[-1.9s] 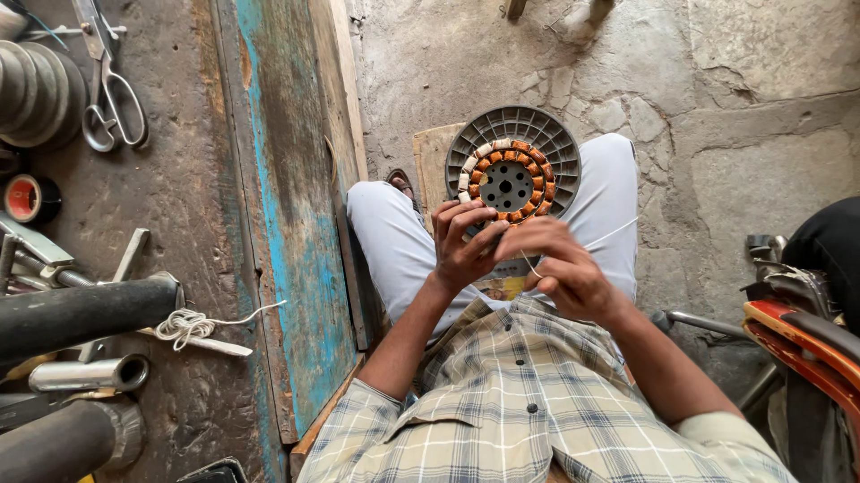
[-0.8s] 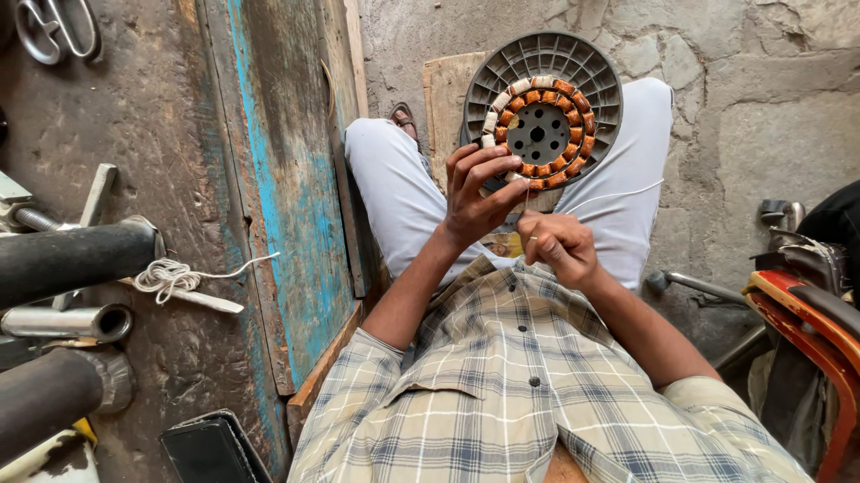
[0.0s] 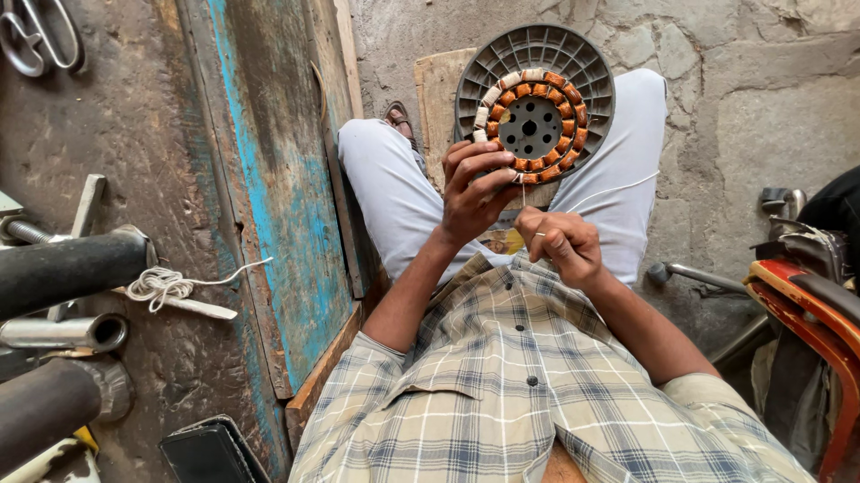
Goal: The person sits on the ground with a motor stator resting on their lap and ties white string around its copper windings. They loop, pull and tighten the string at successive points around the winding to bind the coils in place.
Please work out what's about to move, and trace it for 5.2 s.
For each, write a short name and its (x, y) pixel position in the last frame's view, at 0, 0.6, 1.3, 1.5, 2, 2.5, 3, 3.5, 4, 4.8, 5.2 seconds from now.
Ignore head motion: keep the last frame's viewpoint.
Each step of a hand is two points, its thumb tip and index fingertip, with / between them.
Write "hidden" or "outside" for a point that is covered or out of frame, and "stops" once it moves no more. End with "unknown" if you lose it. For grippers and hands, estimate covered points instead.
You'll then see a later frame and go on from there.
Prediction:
long white binding string: (531, 228) (512, 241) (630, 213) (576, 231) (517, 210) (540, 212) (539, 192) (487, 181) (479, 184) (502, 225) (550, 236)
left hand: (525, 190)/(513, 176) (522, 188)/(516, 176) (523, 238)/(517, 227) (533, 273)/(531, 224) (320, 214)/(345, 209) (526, 267)/(527, 229) (492, 233)/(478, 192) (408, 179)/(397, 170) (334, 185)/(338, 181) (360, 249)/(385, 250) (392, 320)/(408, 319)
right hand: (552, 236)/(538, 258) (505, 280)/(515, 269) (760, 205)/(768, 206) (581, 259)/(588, 256) (682, 215)/(683, 211) (551, 254)/(545, 241) (565, 229)/(564, 218) (589, 202)/(592, 195) (615, 191)/(623, 181) (644, 198)/(648, 184) (686, 151)/(697, 144)

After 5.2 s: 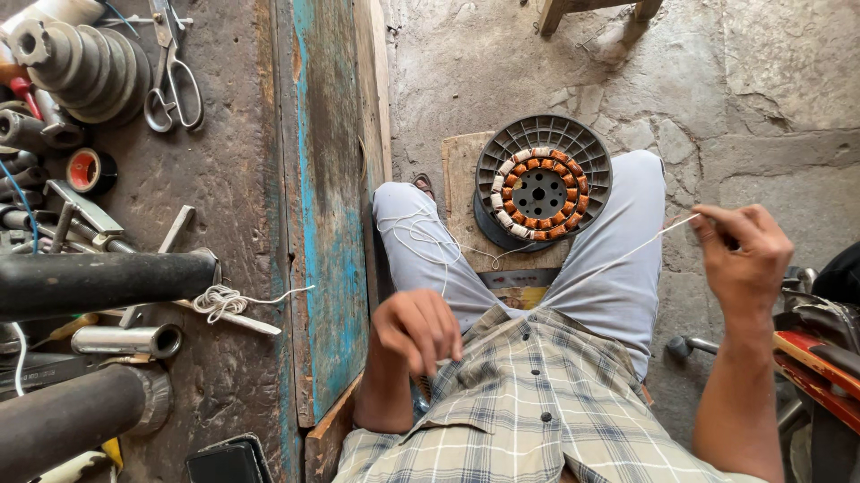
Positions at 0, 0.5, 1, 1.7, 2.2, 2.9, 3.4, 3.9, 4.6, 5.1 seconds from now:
long white binding string: (564, 290) (472, 248) (542, 259) (542, 256) (541, 276) (530, 260) (518, 251) (503, 243) (479, 235) (469, 231)
left hand: (413, 360)/(427, 361) (515, 302)/(511, 286) (539, 284)/(536, 258) (547, 289)/(544, 274) (537, 292)/(533, 276) (536, 273)/(539, 273) (510, 258)/(497, 274) (505, 246)/(497, 247) (491, 242)/(486, 231) (535, 257)/(544, 250)
right hand: (689, 220)/(698, 214) (663, 261)/(632, 243) (554, 271)/(549, 261) (574, 303)/(579, 271) (557, 289)/(562, 276) (593, 244)/(599, 238) (569, 237)/(571, 234) (565, 236)/(567, 227) (548, 226)/(554, 217) (538, 228)/(546, 214)

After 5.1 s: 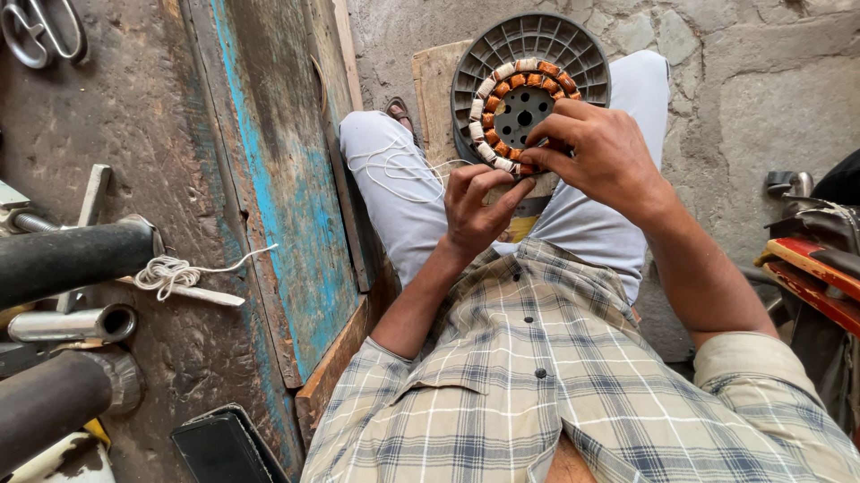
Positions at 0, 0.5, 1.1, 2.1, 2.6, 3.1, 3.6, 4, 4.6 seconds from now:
long white binding string: (450, 165) (520, 169) (511, 216) (512, 171) (580, 165) (637, 144) (630, 135) (517, 171) (566, 162)
left hand: (523, 188)/(533, 180) (517, 199)/(511, 195) (523, 255)/(530, 247) (496, 212)/(510, 213) (504, 210)/(514, 212) (508, 209)/(517, 210) (510, 214)/(523, 211) (503, 222)/(517, 219) (497, 204)/(513, 194)
right hand: (527, 156)/(534, 139) (519, 202)/(515, 183) (563, 283)/(553, 235) (631, 148)/(657, 107) (777, 77)/(799, 76) (836, 91)/outside (826, 66)/(805, 67) (556, 188)/(558, 167) (676, 126)/(703, 109)

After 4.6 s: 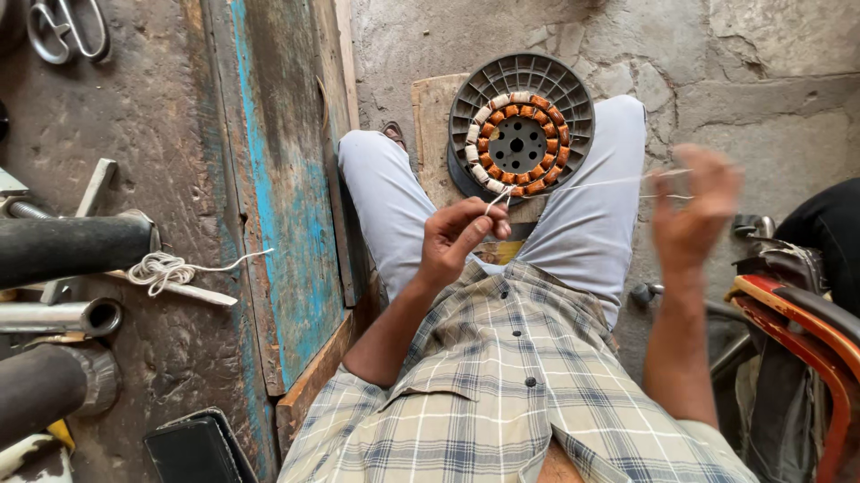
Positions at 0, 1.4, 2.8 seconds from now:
long white binding string: (551, 189) (563, 199) (564, 207)
left hand: (485, 225)/(501, 216) (508, 212)/(509, 196) (507, 202)/(512, 199)
right hand: (652, 163)/(675, 150) (524, 215)/(532, 214) (518, 222)/(525, 218)

